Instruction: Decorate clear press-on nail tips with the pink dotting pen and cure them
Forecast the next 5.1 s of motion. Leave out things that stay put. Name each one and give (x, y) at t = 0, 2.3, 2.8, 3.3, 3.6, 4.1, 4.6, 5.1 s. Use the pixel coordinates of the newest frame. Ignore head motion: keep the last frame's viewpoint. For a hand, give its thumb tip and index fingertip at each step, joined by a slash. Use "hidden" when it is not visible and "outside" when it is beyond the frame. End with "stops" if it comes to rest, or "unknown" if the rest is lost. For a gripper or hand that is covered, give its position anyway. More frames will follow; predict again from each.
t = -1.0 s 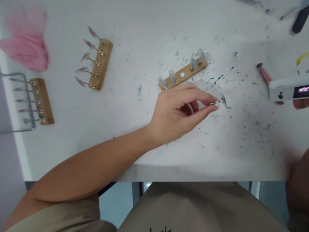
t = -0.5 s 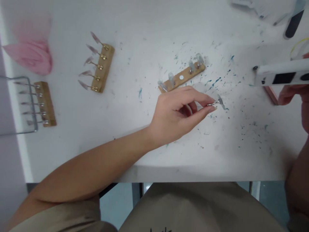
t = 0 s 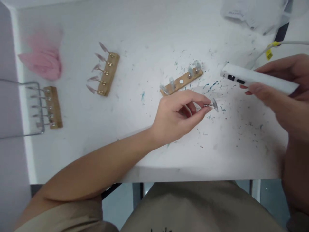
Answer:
white handheld UV nail lamp: (259, 79) (230, 88) stops
clear nail tip on metal peg: (213, 105) (253, 99) (265, 82) (261, 85) (246, 98) (229, 113) (229, 106) (227, 105)
clear nail tip on metal peg: (172, 84) (172, 84) (172, 84) (168, 79) (183, 91) (207, 118) stops
wooden holder with clear nail tips: (182, 82) (182, 82) (182, 82) (174, 80) (193, 89) (220, 111) stops
left hand: (211, 109)/(213, 110) (203, 126)/(205, 70) (166, 104)/(156, 70) (163, 95)/(136, 68) (184, 133)/(148, 77) (207, 145)/(189, 100) (210, 150)/(189, 106) (196, 132)/(190, 107)
right hand: (245, 87)/(251, 73) (240, 109)/(236, 106) (245, 93)/(247, 89) (239, 96)/(243, 89) (228, 108)/(233, 98) (223, 120)/(219, 115) (225, 116)/(221, 106) (223, 112)/(216, 105)

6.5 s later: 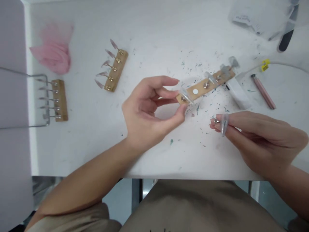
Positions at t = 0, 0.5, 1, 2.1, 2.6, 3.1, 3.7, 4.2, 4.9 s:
clear nail tip on metal peg: (210, 80) (182, 66) stops
clear nail tip on metal peg: (223, 124) (221, 123) (218, 121) (200, 117) (197, 116) (197, 114) (193, 107) (192, 104) (194, 106)
wooden holder with clear nail tips: (206, 86) (182, 72) stops
pink dotting pen: (264, 92) (264, 92) (264, 92) (264, 92) (261, 88) (246, 98) (213, 120) (212, 119) (211, 122)
left hand: (198, 116)/(178, 84) (175, 85)/(159, 69) (177, 96)/(167, 73) (209, 124)/(209, 120) (206, 119)/(202, 114) (205, 119)/(199, 111) (209, 117)/(199, 110) (210, 116)/(201, 109) (214, 122)/(201, 113)
right hand: (218, 125)/(214, 125) (219, 123)/(214, 123) (218, 120)/(211, 120) (232, 115)/(217, 108) (262, 90)/(265, 88) unknown

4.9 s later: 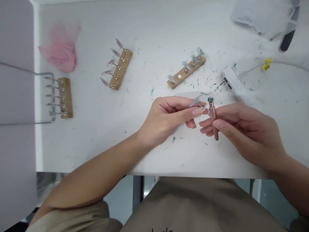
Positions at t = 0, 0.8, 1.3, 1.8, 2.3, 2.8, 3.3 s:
pink dotting pen: (213, 119) (211, 121) (210, 123) (206, 128) (211, 123) stops
left hand: (217, 117)/(204, 109) (218, 120)/(202, 117) (218, 124)/(200, 115) (215, 120)/(200, 112) (216, 120)/(200, 112) stops
right hand: (210, 122)/(201, 120) (209, 123)/(200, 121) (207, 127)/(198, 126) (205, 134)/(198, 133) (208, 127)/(201, 126) (207, 124)/(202, 123) (209, 127)/(202, 126)

